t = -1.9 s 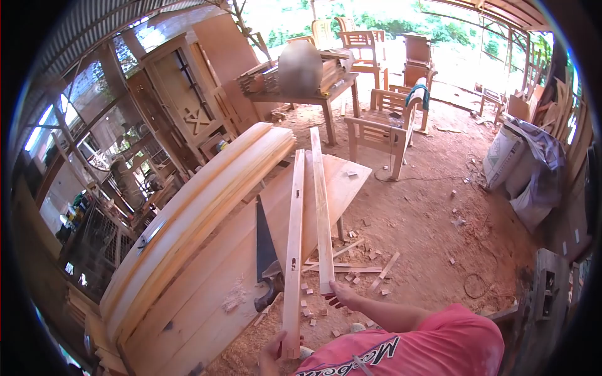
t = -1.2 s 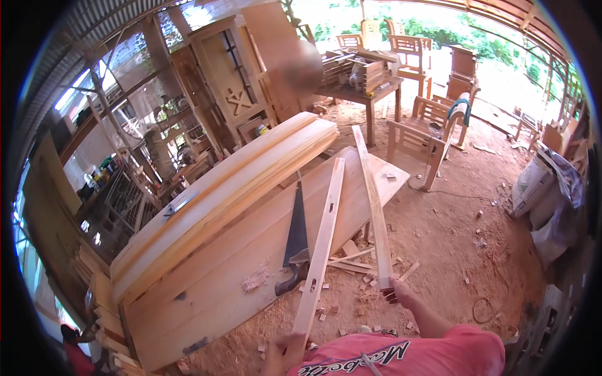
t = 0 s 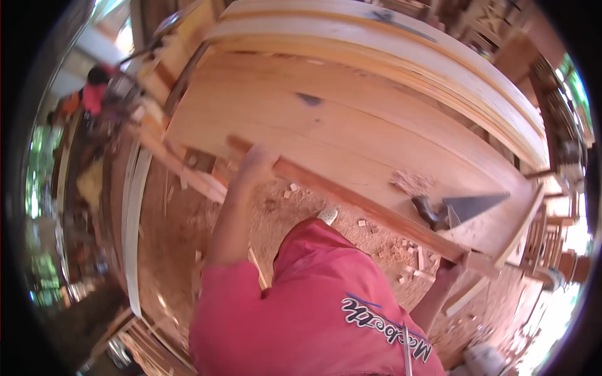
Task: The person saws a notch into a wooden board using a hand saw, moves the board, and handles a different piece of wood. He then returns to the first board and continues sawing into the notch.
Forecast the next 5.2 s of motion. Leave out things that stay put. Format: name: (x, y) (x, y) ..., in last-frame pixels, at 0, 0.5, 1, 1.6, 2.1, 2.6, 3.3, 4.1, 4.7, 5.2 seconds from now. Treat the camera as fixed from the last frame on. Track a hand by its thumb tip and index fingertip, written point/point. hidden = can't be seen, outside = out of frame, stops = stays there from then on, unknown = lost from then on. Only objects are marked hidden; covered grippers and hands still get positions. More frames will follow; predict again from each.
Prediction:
wooden board with mortise slots: (357, 201) (313, 180) (298, 163) (312, 155) (341, 164) (320, 157) (318, 148) stops
hand saw: (461, 209) (461, 209) (461, 209) (501, 228) (485, 242) (427, 237) (402, 259) (402, 261) (412, 239) (395, 275)
left hand: (277, 167)/(279, 160) (363, 221)/(367, 210) (350, 207)/(354, 197) (352, 187)/(352, 169) (410, 213)/(417, 193) (413, 194)/(406, 188) (412, 182)/(394, 167) (415, 182)/(396, 163) (413, 176)/(397, 167) (406, 172)/(395, 163)
right hand: (469, 252)/(462, 245) (413, 231)/(405, 229) (437, 211)/(440, 211) (484, 261)/(481, 246) (434, 268)/(459, 267) (402, 287)/(419, 277) (378, 299)/(401, 287) (379, 305)/(401, 293) (393, 281)/(411, 269) (374, 319)/(395, 307)

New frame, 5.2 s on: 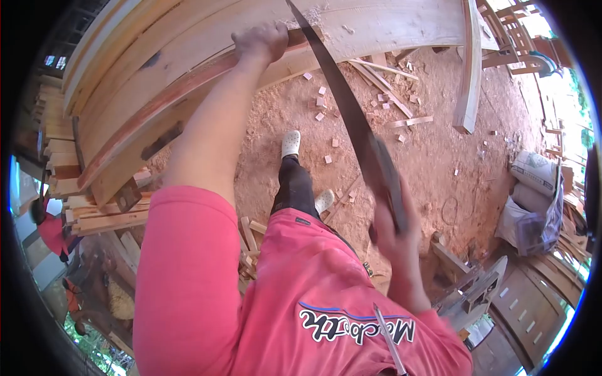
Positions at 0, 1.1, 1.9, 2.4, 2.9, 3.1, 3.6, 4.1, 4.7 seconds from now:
wooden board with mortise slots: (179, 89) (179, 87) (182, 87) (182, 87) (182, 89) (184, 85) (194, 82) (134, 125) (123, 135)
hand saw: (356, 122) (318, 43) (360, 148) (333, 76) (307, 27) (304, 19) (341, 98) (324, 55) (310, 31)
right hand: (378, 195)/(392, 161) (336, 91)/(349, 63) (374, 225)/(389, 194) (353, 146)/(367, 113) (328, 79)/(339, 51) (327, 72)/(340, 43) (370, 184)/(384, 146) (345, 122)/(359, 89) (332, 86)/(343, 60)

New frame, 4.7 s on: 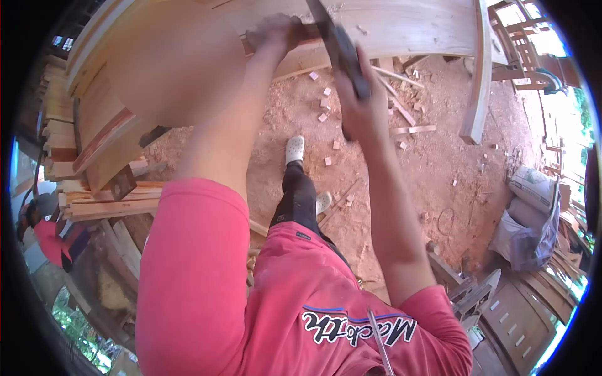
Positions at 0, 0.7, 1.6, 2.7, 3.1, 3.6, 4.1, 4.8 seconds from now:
wooden board with mortise slots: (122, 119) (123, 120) (185, 73) stops
hand saw: (325, 26) (349, 95) (340, 63) (323, 17) (362, 114) (373, 158) (367, 145) (372, 155)
right hand: (344, 84)/(357, 59) (363, 171)/(383, 139) (360, 136)/(378, 103) (342, 85)/(359, 54) (386, 197)/(400, 161) (387, 251)/(406, 219) (379, 223)/(397, 191) (389, 245)/(407, 214)

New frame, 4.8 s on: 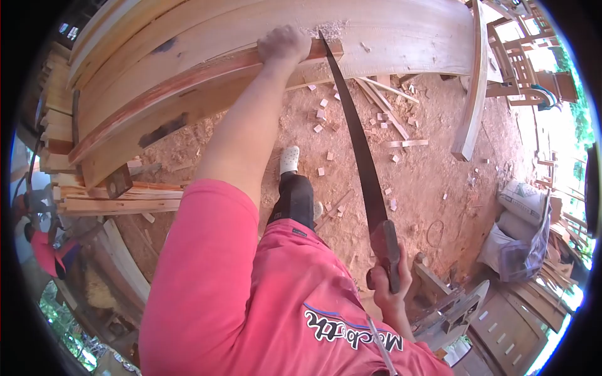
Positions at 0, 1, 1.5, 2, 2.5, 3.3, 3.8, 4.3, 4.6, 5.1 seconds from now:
wooden board with mortise slots: (192, 79) (215, 68) (227, 62) (232, 56) (226, 61) (225, 59) (214, 65) (218, 72) (204, 67) (198, 83)
hand saw: (367, 169) (358, 71) (343, 77) (336, 37) (331, 25) (335, 64) (424, 101) (438, 90) (416, 83) (405, 83)
left hand: (300, 31)/(290, 37) (291, 35)/(276, 40) (289, 36)/(276, 48) (289, 39)/(278, 52) (283, 46)/(273, 56) (287, 41)/(279, 52) (275, 64)/(260, 63) (243, 58)/(228, 45) (256, 73)/(237, 60) (276, 83)/(266, 76)
right hand: (381, 255)/(399, 226) (356, 141)/(374, 116) (359, 152)/(371, 118) (346, 99)/(355, 73) (338, 86)/(344, 62) (355, 135)/(364, 101) (422, 154)/(425, 138) (440, 149)/(443, 135) (431, 143)/(431, 130) (423, 149)/(421, 141)

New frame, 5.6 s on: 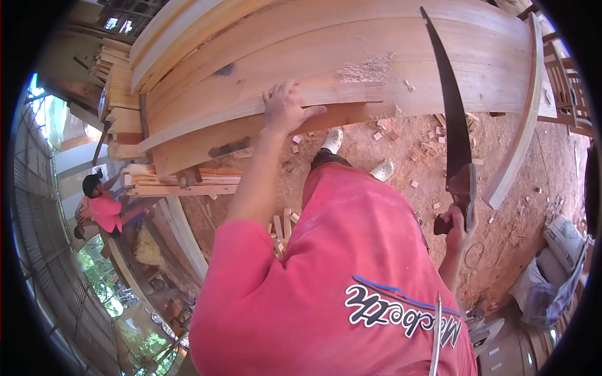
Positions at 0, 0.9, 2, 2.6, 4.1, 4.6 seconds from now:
wooden board with mortise slots: (259, 105) (246, 106) (252, 99) (248, 98) (258, 96) (256, 96)
hand saw: (457, 136) (379, 147) (374, 185) (376, 183) (377, 218) (374, 213)
left hand: (325, 109)/(305, 98) (364, 75)/(343, 81) (363, 70)/(338, 68) (363, 71)/(340, 64) (343, 66)/(333, 64) (342, 66)/(331, 64)
right hand: (456, 206)/(458, 196) (375, 223)/(397, 200) (367, 253)/(390, 229) (368, 243)/(390, 222) (364, 280)/(384, 262) (364, 274)/(384, 257)

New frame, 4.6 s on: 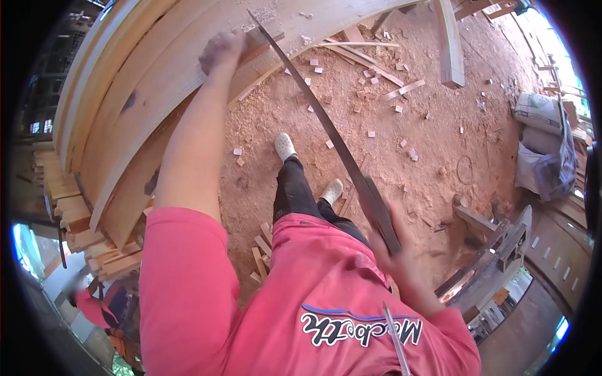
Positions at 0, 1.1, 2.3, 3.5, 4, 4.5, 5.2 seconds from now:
hand saw: (339, 146) (297, 70) (327, 113) (396, 182) (307, 68) (307, 78) (318, 57)
left hand: (233, 33)/(225, 41) (236, 30)/(229, 39) (236, 31)/(231, 41) (237, 31)/(227, 42) (229, 39)/(220, 48) (231, 47)/(219, 58) (233, 41)/(228, 53)
right hand: (371, 224)/(381, 190) (331, 130)/(338, 93) (358, 178)/(366, 143) (403, 255)/(413, 228) (333, 144)/(345, 107) (347, 142)/(345, 105) (346, 128)/(357, 92)

